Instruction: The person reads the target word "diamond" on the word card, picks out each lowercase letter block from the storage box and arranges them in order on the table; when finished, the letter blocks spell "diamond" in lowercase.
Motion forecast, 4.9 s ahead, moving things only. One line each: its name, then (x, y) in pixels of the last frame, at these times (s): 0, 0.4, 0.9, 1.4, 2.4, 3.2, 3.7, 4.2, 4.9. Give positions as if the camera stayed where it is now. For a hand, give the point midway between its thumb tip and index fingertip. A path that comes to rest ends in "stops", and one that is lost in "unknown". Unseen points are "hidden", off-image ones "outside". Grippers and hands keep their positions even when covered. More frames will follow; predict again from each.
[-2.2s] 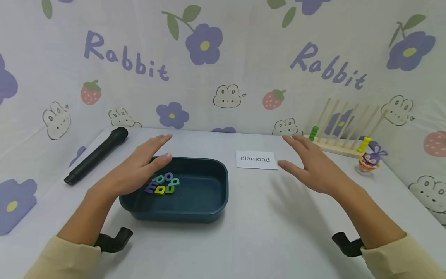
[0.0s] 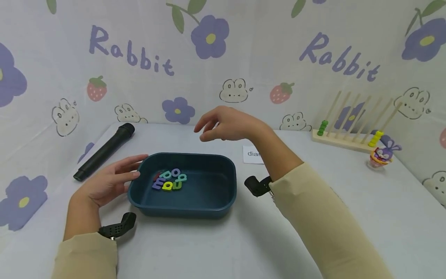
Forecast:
teal letter d block: (182, 177) (182, 177) (182, 177) (182, 177) (186, 183) (186, 186) (184, 186) (182, 185) (181, 176)
right hand: (205, 137) (199, 137) (191, 149) (184, 161) (190, 178) (192, 183) (192, 183) (191, 181) (187, 174)

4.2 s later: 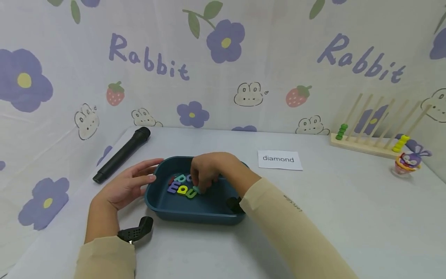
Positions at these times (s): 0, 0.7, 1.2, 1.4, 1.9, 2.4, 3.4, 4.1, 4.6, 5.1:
teal letter d block: (197, 188) (196, 180) (199, 172) (199, 169) (207, 165) (220, 166) (255, 166) (265, 175) (267, 183) (267, 191)
right hand: (205, 185) (202, 178) (204, 174) (205, 170) (211, 165) (225, 167) (258, 164) (266, 174) (269, 182) (269, 189)

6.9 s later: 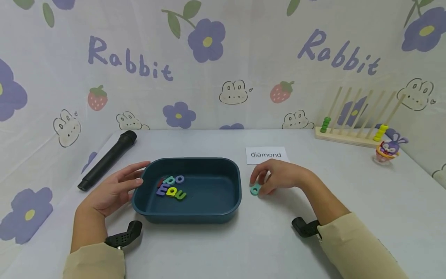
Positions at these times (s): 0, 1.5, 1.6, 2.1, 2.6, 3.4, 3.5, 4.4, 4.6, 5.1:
right hand: (257, 185) (223, 155) (219, 154) (198, 157) (185, 163) (173, 174) (171, 174) (170, 179) (172, 181) (175, 184)

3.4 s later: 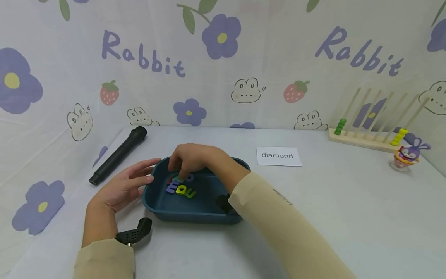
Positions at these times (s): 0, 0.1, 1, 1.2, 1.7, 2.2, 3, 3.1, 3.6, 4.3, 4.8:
dark red letter i block: (170, 180) (170, 180) hidden hidden hidden hidden hidden hidden hidden (186, 166) (191, 166)
right hand: (183, 172) (181, 172) (180, 177) (182, 179) (185, 182) (185, 183) (188, 181) (188, 181) (187, 179) (194, 171) (199, 174)

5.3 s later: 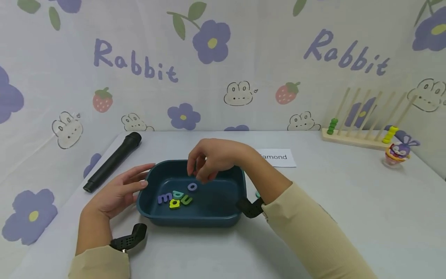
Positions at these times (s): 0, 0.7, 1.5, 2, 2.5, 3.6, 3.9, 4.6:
dark red letter i block: (194, 171) (207, 165) (217, 161) (226, 163) (242, 164) (261, 167) (265, 173) (270, 184)
right hand: (202, 175) (212, 167) (221, 161) (230, 162) (244, 162) (259, 167) (264, 172) (268, 182)

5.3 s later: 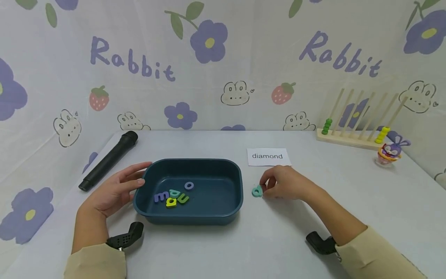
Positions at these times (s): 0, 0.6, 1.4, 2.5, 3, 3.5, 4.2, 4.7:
right hand: (263, 186) (262, 188) (257, 172) (214, 160) (200, 159) (187, 162) (180, 174) (178, 185)

